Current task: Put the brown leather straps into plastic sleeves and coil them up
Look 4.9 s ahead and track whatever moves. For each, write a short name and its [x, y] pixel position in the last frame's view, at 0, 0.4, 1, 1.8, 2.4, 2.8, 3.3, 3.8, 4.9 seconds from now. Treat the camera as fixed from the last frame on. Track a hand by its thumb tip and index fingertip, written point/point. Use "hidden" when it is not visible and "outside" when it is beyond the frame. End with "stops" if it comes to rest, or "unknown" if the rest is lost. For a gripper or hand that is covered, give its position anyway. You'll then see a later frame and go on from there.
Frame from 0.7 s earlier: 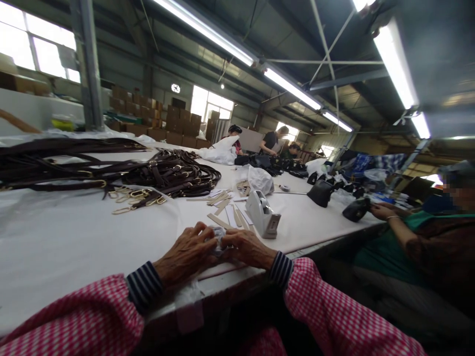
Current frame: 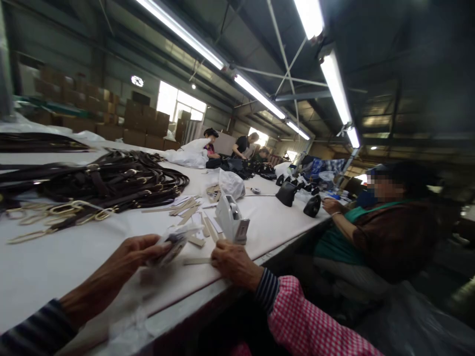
coiled strap in plastic sleeve: [172, 244] [169, 248] [165, 247] [164, 248] [171, 239] [168, 252] [170, 259] [164, 264] [167, 259]
small cardboard strip: [199, 261] [200, 253] [192, 250] [180, 246] [180, 245] [189, 251] [174, 250] hidden hidden
left hand: [173, 240]/[171, 253] [165, 237]/[173, 245] [161, 232]/[172, 237] [162, 234]/[170, 238] [171, 243]/[168, 251] [175, 266]/[168, 273] [170, 258]/[176, 251] [171, 253]/[172, 257] [171, 272]/[175, 267]
right hand: [212, 264]/[215, 265] [211, 254]/[215, 260] [205, 256]/[202, 267] [193, 256]/[188, 262] [183, 259]/[177, 256] [172, 281]/[169, 284] [170, 266]/[175, 266] [167, 268]/[173, 257] [174, 261]/[173, 264]

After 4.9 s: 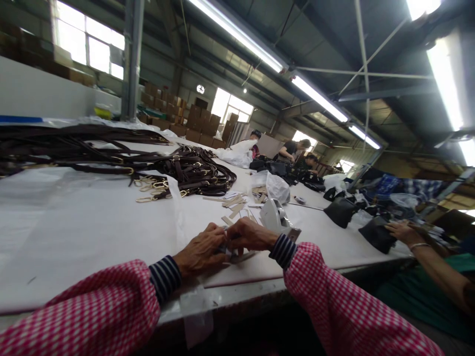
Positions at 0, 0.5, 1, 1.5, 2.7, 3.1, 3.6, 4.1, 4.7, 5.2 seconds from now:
coiled strap in plastic sleeve: [227, 244] [228, 240] [229, 241] [235, 236] [232, 240] [233, 236] [229, 236] [228, 233] [228, 235] [230, 238]
small cardboard strip: hidden hidden [232, 249] [251, 238] [248, 237] [245, 233] [241, 232] [239, 230] [240, 226] hidden
left hand: [231, 257]/[233, 253] [232, 253]/[227, 255] [233, 257]/[229, 254] [237, 246]/[233, 250] [239, 243]/[231, 247] [239, 241]/[230, 243] [233, 243]/[229, 245] [231, 241]/[228, 242] [233, 228]/[229, 243] [236, 246]/[228, 251]
right hand: [232, 248]/[232, 250] [230, 257]/[230, 258] [232, 269]/[227, 251] [306, 223]/[302, 226] [296, 235]/[300, 242] [262, 247]/[265, 253] [236, 236]/[241, 251] [235, 232]/[238, 246] [233, 234]/[230, 242] [241, 245]/[233, 235]

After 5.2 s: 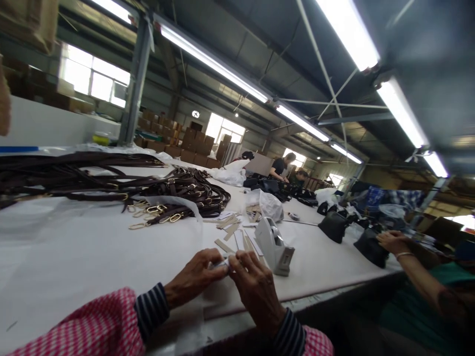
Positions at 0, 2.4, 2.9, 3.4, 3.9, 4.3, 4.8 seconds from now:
long translucent plastic sleeve: [196, 245] hidden [185, 300] [192, 298] [190, 304] [187, 299] [184, 281]

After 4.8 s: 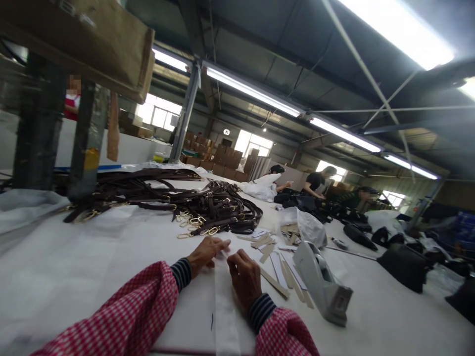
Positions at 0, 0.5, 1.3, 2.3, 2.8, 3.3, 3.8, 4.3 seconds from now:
long translucent plastic sleeve: [224, 302] [225, 300] [222, 282] hidden hidden outside outside outside
brown leather strap with gold clasps: hidden hidden [229, 225] [281, 266] [269, 299] [270, 286] [288, 260] [280, 274]
left hand: [233, 237]/[227, 254] [229, 246]/[228, 255] [229, 252]/[224, 261] unknown
right hand: [233, 260]/[229, 267] [232, 251]/[233, 255] [241, 222]/[241, 223] [271, 282]/[278, 261] [289, 317]/[282, 320] [280, 318]/[274, 321] [298, 265]/[294, 269] [286, 273]/[282, 276]

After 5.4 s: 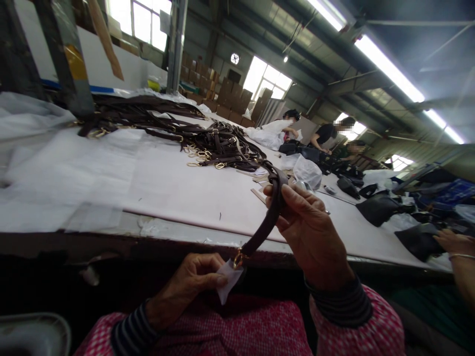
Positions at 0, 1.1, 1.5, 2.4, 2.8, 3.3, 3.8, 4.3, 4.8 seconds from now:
long translucent plastic sleeve: [229, 279] [235, 279] [229, 282] [194, 312] [205, 295] [206, 283] [224, 286] [232, 287] [242, 279]
brown leather strap with gold clasps: [276, 181] [278, 187] [266, 185] [233, 226] [256, 196] [258, 201] [248, 223] [269, 221] [270, 219]
left hand: [229, 279]/[224, 284] [238, 265]/[239, 281] [235, 255]/[240, 278] [206, 276]/[202, 303] [211, 267]/[217, 287] [227, 287]/[230, 258] [243, 295]/[239, 286] [251, 287]/[243, 279] [262, 296]/[264, 266]
right hand: [283, 185]/[279, 190] [279, 197]/[275, 203] [269, 199]/[264, 203] [237, 235]/[222, 233] [243, 216]/[245, 214] [240, 230]/[239, 227] [243, 254]/[233, 250] [266, 248]/[260, 251] [264, 254]/[255, 244]

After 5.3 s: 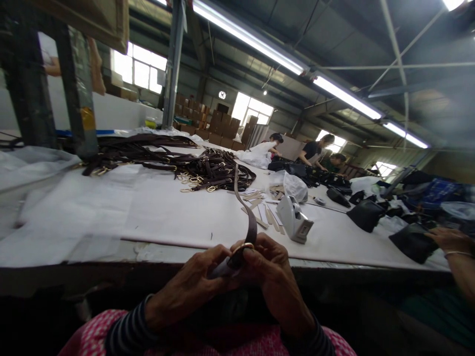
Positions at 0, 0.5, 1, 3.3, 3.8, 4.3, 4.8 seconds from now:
long translucent plastic sleeve: [221, 270] [221, 274] [228, 276] hidden [230, 245] [228, 242] [284, 223]
brown leather strap with gold clasps: [252, 225] [253, 213] [263, 221] hidden [272, 205] [294, 174] [332, 125]
left hand: [235, 281]/[234, 273] [240, 291]/[219, 295] [246, 297]/[239, 296] unknown
right hand: [244, 251]/[240, 251] [253, 221]/[245, 223] [249, 247]/[248, 247] unknown

